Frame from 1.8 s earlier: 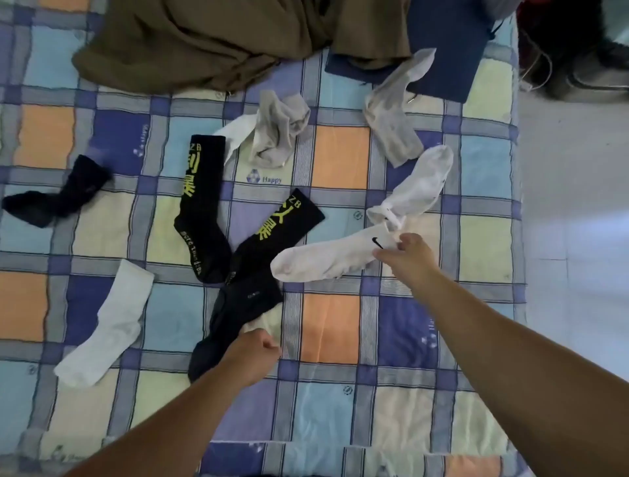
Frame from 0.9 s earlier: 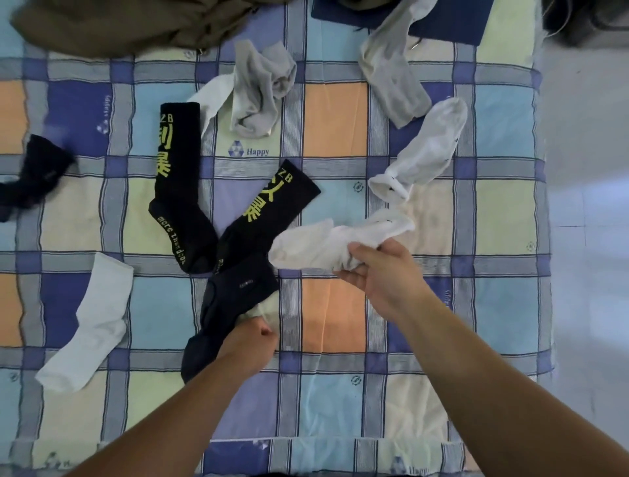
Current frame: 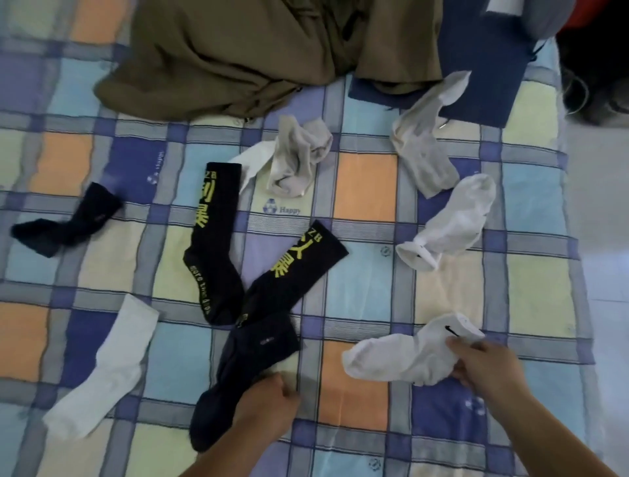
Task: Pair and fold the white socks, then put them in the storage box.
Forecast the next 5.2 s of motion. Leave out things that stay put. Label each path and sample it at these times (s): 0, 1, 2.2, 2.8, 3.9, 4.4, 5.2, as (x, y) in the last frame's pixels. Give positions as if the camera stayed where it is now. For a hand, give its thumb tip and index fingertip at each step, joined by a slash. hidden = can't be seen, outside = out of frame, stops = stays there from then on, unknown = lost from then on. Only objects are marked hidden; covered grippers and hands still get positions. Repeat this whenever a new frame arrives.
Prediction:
white sock with black swoosh: (454, 224) (454, 224) (454, 224) (454, 224) (454, 224) (447, 228) (367, 277)
gray sock: (298, 154) (298, 154) (322, 88) (355, 180) stops
left hand: (291, 391)/(278, 401) (250, 340)/(248, 329) (274, 319)/(251, 312) (273, 327)/(255, 318) (272, 329)/(254, 322) (272, 324)/(259, 320) (302, 277)/(300, 268)
right hand: (447, 341)/(450, 357) (295, 262)/(309, 247) (344, 43)/(323, 46) (420, 169)/(421, 169) (385, 293)/(406, 259) (439, 263)/(432, 258) (451, 265)/(450, 268)

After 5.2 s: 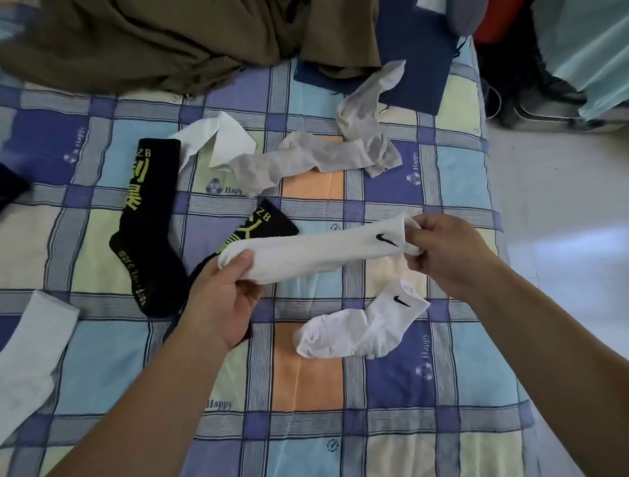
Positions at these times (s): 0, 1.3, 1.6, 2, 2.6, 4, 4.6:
white sock with black swoosh: (366, 329) (366, 329) (366, 329) (354, 314) (345, 297) (364, 322) (396, 286)
white sock with black swoosh: (319, 252) (326, 269) (368, 320) (364, 335) (351, 318) (367, 304) (388, 282)
left hand: (251, 253)/(249, 244) (263, 273)/(263, 272) (294, 330)/(297, 331) (297, 336)/(298, 341) (295, 321)/(287, 320) (358, 296)/(333, 281) (385, 313)/(397, 285)
right hand: (398, 231)/(397, 234) (384, 245)/(400, 239) (437, 295)/(443, 283) (417, 303)/(415, 290) (404, 292)/(421, 294) (381, 299)/(381, 287) (412, 284)/(381, 281)

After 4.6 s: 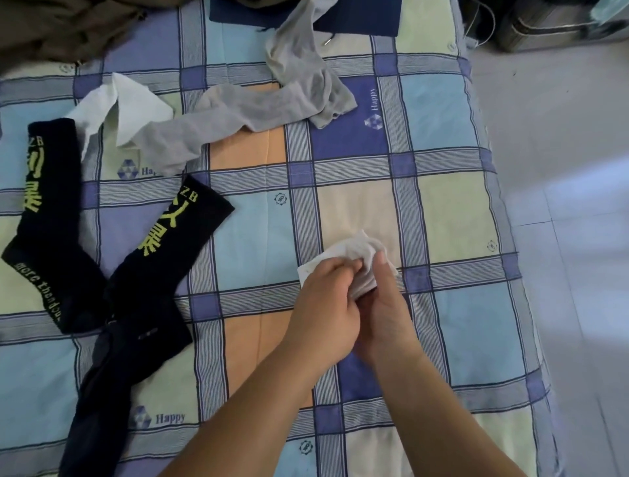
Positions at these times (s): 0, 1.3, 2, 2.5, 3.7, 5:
white sock with black swoosh: (360, 258) (339, 297) (354, 311) outside hidden hidden
white sock with black swoosh: (352, 255) (333, 291) (348, 305) outside hidden hidden
left hand: (346, 293)/(361, 257) (307, 298)/(312, 302) (316, 331)/(314, 331) outside unknown
right hand: (375, 254)/(343, 255) (344, 267)/(353, 266) (361, 291)/(349, 283) outside unknown

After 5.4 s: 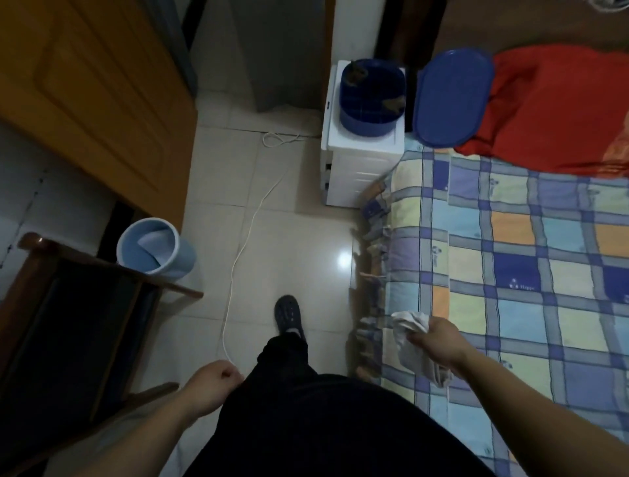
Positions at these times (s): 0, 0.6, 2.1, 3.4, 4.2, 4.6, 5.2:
white sock with black swoosh: (418, 349) (420, 261) (369, 110) (365, 121) stops
white sock with black swoosh: (415, 345) (419, 260) (367, 110) (364, 121) stops
left hand: (240, 378)/(232, 392) (242, 175)/(239, 181) (336, 118)/(341, 118) (339, 108)/(341, 106) stops
right hand: (414, 340)/(410, 336) (420, 254)/(417, 257) (367, 102)/(366, 98) (366, 116)/(371, 114) (362, 121)/(366, 121) (357, 113)/(368, 130) (357, 121)/(365, 124)

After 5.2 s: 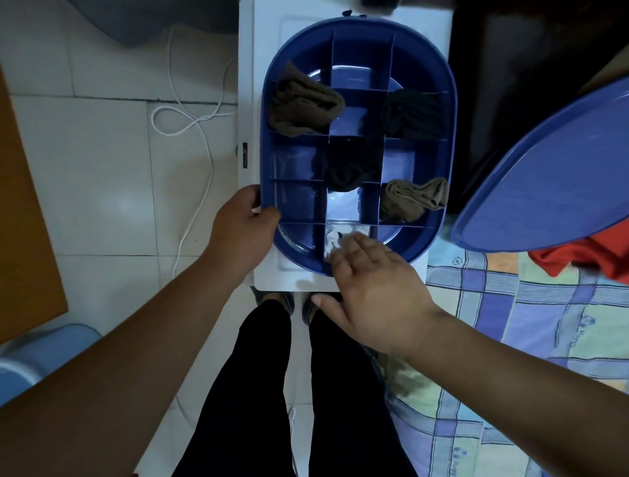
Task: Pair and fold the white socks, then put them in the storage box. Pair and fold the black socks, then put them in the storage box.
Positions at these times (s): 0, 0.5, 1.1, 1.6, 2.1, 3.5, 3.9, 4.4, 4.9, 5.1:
left hand: (269, 209)/(280, 193) (279, 221)/(293, 217) outside outside outside outside outside outside outside outside
right hand: (318, 296)/(341, 251) (345, 305)/(350, 261) outside outside outside outside outside outside outside outside

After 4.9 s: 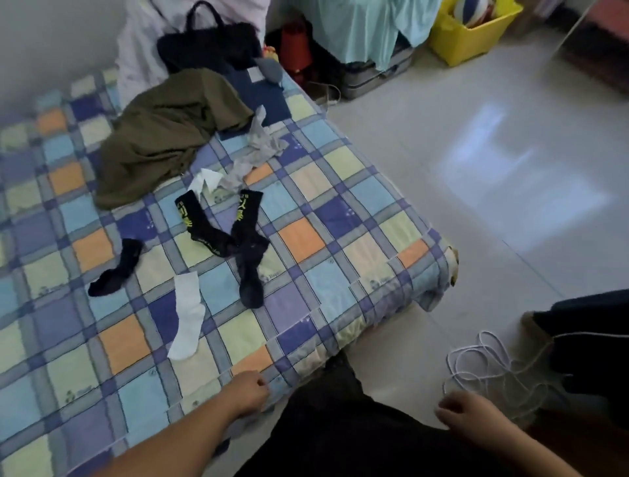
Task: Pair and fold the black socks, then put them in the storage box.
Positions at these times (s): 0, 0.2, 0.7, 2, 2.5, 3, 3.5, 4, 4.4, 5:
plain black sock: (250, 270) (250, 270) (250, 270) (247, 269) (280, 241) (306, 233) (314, 231) (315, 238) (279, 247) hidden
left hand: (264, 390)/(265, 395) (276, 334)/(276, 340) (278, 346)/(281, 355) (244, 314)/(245, 323) (239, 310)/(244, 321) (259, 282)/(258, 285) (282, 252)/(282, 252) (237, 275)/(221, 275) (240, 283)/(218, 281) (245, 287)/(220, 281)
right hand: (437, 418)/(446, 428) (459, 363)/(473, 371) (421, 265)/(430, 265) (250, 253)/(251, 249) (289, 229)/(287, 224) (319, 212)/(322, 215) (336, 213)/(336, 210) (322, 219)/(319, 216) (184, 235)/(184, 232) (131, 254)/(135, 250)

